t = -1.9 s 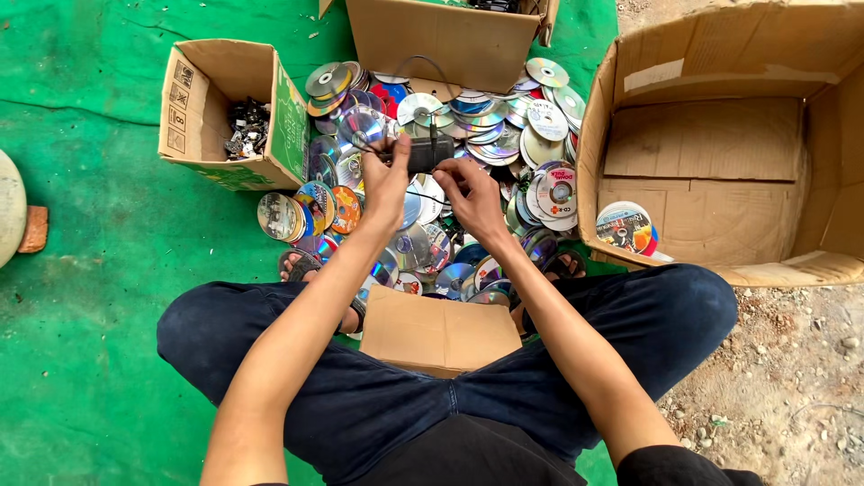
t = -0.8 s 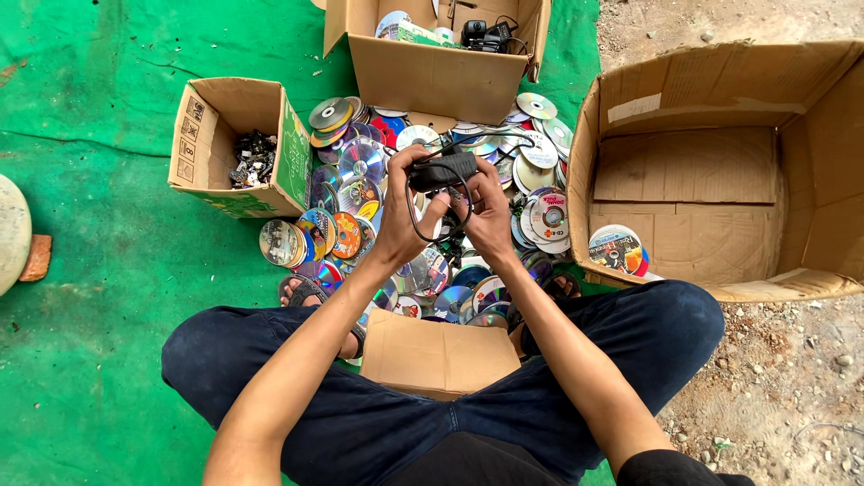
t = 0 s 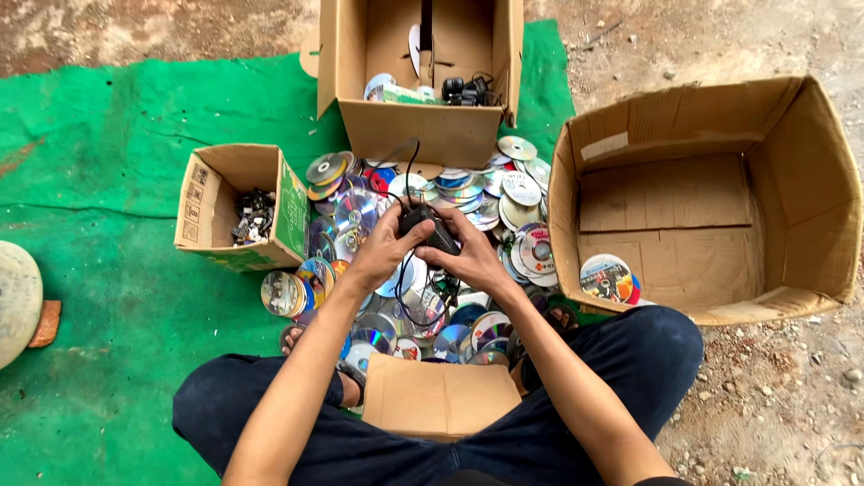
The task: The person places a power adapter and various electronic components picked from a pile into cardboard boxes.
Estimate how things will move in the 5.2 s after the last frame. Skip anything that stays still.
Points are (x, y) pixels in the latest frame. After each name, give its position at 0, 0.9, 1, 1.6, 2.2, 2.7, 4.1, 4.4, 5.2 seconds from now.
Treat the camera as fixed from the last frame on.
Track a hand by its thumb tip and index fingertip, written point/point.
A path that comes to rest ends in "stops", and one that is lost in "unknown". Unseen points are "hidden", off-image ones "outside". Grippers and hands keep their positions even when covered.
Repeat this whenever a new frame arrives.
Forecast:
black power adapter with cord: (428, 229) (453, 86) (458, 53) (460, 85) (467, 86) stops
black plug-in power adapter with cord: hidden hidden hidden hidden hidden hidden (479, 245) (474, 248) (336, 143)
left hand: (433, 223)/(426, 203) (390, 177)/(366, 161) (393, 191)/(371, 173) (393, 205)/(378, 190) (401, 207)/(378, 181) (407, 247)/(398, 223) (423, 245)/(417, 230) (480, 280)/(474, 214) (360, 158)/(344, 146)
right hand: (417, 256)/(427, 209) (440, 118)/(448, 78) (447, 79)/(455, 40) (492, 87)/(467, 60) (485, 219)/(495, 209) (445, 256)/(454, 253) (495, 241)/(499, 245) (482, 246)/(488, 222) (483, 205)/(464, 210)

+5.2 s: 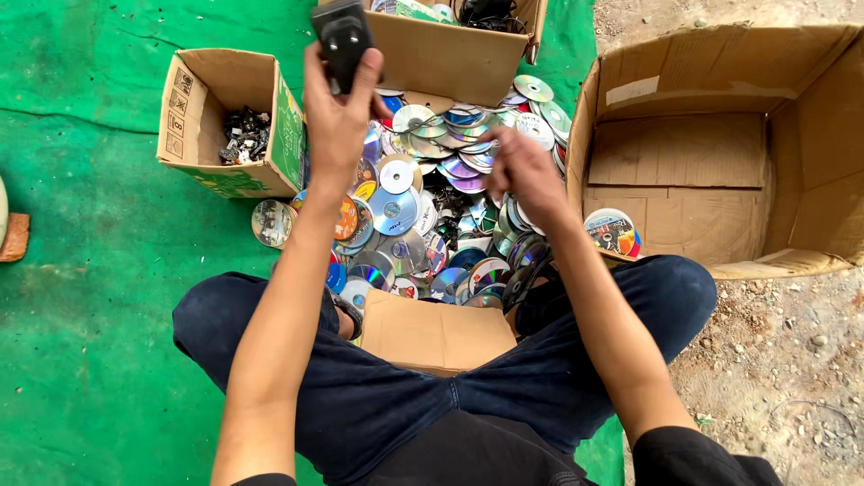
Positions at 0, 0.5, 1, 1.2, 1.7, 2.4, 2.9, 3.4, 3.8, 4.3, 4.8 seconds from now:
black plug-in power adapter with cord: (343, 40) (448, 119) (482, 153) (486, 154) (383, 84) (482, 166) (482, 166) (428, 123) (435, 124) (452, 147) (465, 124)
left hand: (374, 59)/(352, 46) (459, 130)/(445, 122) (488, 173)/(483, 147) (493, 174)/(494, 147) (395, 88)/(376, 83) (484, 186)/(474, 150) (489, 175)/(489, 147) (434, 124)/(421, 129) (453, 128)/(406, 110) (462, 147)/(432, 153) (473, 159)/(434, 110)
right hand: (503, 136)/(479, 141) (497, 132)/(485, 125) (502, 122)/(493, 111) (491, 135)/(484, 126) (438, 190)/(425, 187) (524, 141)/(519, 142) (508, 151)/(496, 143) (462, 176)/(442, 172) (473, 162)/(464, 153) (482, 143)/(490, 143) (483, 149)/(505, 148)

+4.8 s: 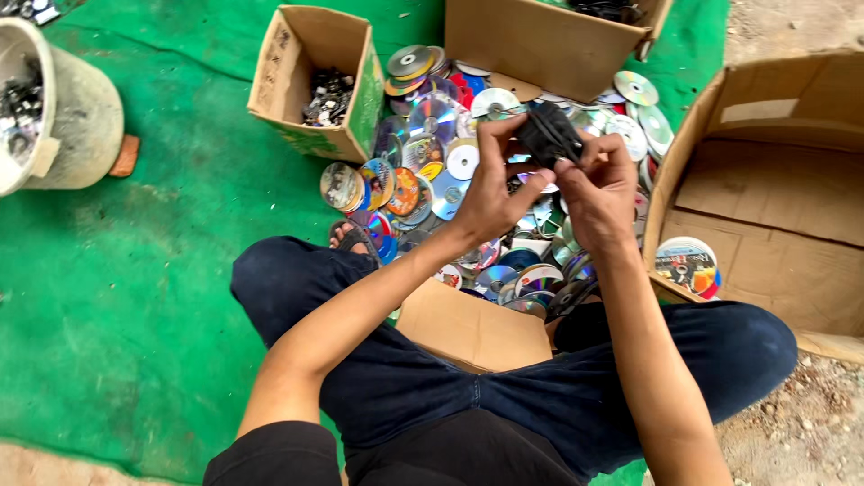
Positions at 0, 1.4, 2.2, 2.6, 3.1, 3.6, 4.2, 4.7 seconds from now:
black plug-in power adapter with cord: (549, 134) (595, 6) hidden hidden hidden hidden outside outside
left hand: (550, 173)/(519, 114) (492, 109)/(474, 83) (490, 122)/(472, 78) (484, 120)/(468, 72) (488, 115)/(474, 67) (487, 113)/(476, 69) (492, 113)/(482, 67) (528, 159)/(530, 122)
right hand: (563, 162)/(588, 165) (608, 26)/outside (551, 179)/(545, 189) (554, 146)/(558, 141) (533, 181)/(553, 181) (543, 163)/(560, 149) (531, 213)/(540, 196) (533, 157)/(548, 122)

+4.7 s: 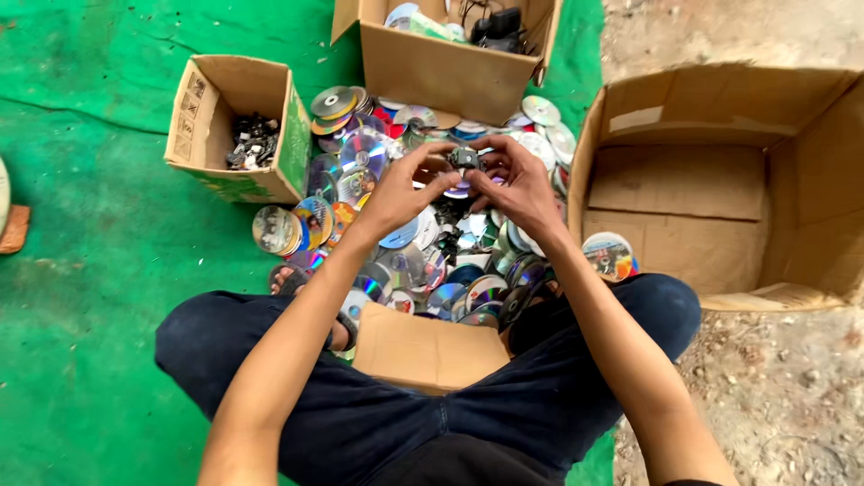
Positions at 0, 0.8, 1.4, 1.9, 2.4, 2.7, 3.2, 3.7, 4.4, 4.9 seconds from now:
small optical drive component: (464, 159) (476, 161) (478, 160) (483, 172) (465, 176) (444, 170) (281, 122) hidden hidden hidden
left hand: (461, 177)/(457, 144) (475, 174)/(468, 141) (462, 156)/(470, 140) (475, 177)/(472, 137) (448, 178)/(453, 154) (426, 168)/(427, 158) (348, 161)/(352, 173) (341, 152)/(344, 162) (349, 93)/(340, 94) (371, 88)/(361, 88)
right hand: (465, 175)/(473, 142) (496, 174)/(491, 165) (496, 167)/(494, 160) (507, 167)/(507, 154) (489, 169)/(491, 151) (461, 171)/(458, 159) (290, 107)/(294, 114) unknown

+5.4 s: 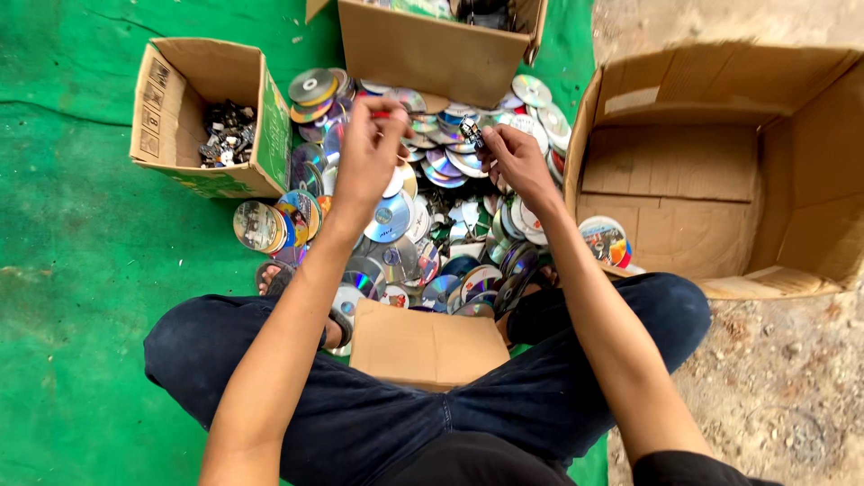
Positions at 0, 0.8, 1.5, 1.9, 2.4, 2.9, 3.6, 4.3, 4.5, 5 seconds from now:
small optical drive component: (473, 134) (475, 156) (479, 146) (467, 153) (385, 151) (204, 120) hidden hidden hidden hidden
small optical drive component: hidden hidden hidden hidden hidden hidden hidden hidden (433, 232) (459, 165)
left hand: (404, 114)/(398, 111) (461, 154)/(459, 133) (461, 151)/(463, 123) (446, 149)/(449, 136) (350, 140)/(358, 159) (348, 163)/(348, 165) (355, 139)/(361, 140) (391, 88)/(378, 84) (390, 85)/(375, 81) (404, 106)/(393, 104)
right hand: (486, 133)/(484, 155) (498, 155)/(489, 151) (500, 162)/(504, 138) (488, 173)/(489, 143) (409, 132)/(397, 130) (205, 107)/(211, 114) (407, 176)/(405, 175) (440, 244)/(433, 234) (442, 238)/(437, 241) (469, 162)/(468, 165)

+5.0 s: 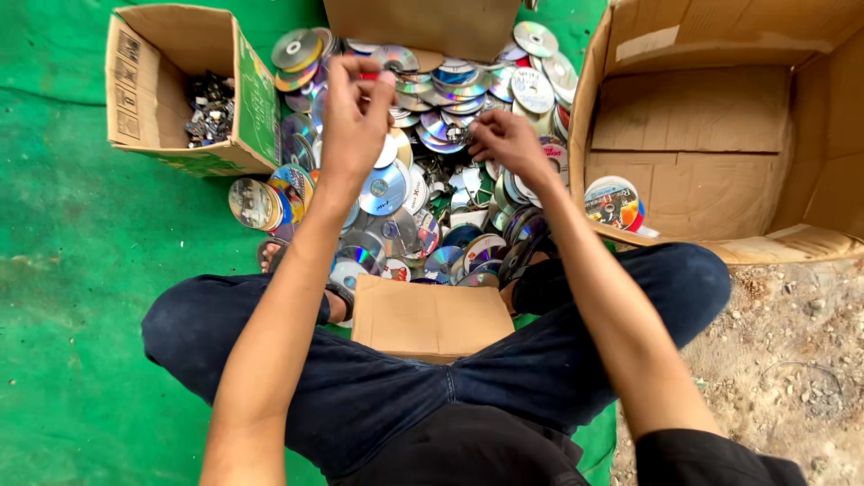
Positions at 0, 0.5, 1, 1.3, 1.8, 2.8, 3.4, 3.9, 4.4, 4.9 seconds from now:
small optical drive component: (460, 134) (453, 128) (466, 111) (463, 108) (461, 110) (204, 100) hidden hidden hidden hidden
small metallic electronic component: hidden hidden hidden hidden hidden hidden hidden hidden (444, 191) (448, 159)
left hand: (390, 74)/(379, 71) (436, 121)/(433, 112) (449, 121)/(442, 107) (444, 115)/(441, 101) (438, 109)/(437, 95) (390, 239)/(389, 214) (365, 217)/(371, 204) (386, 119)/(373, 84) (411, 94)/(404, 68) (401, 97)/(393, 70)
right hand: (471, 130)/(470, 132) (477, 120)/(463, 114) (500, 105)/(481, 99) (489, 119)/(492, 90) (484, 123)/(484, 99) (208, 85)/(206, 86) (248, 76)/(234, 72) (461, 200)/(461, 199) (440, 202)/(447, 191) (455, 152)/(455, 152)

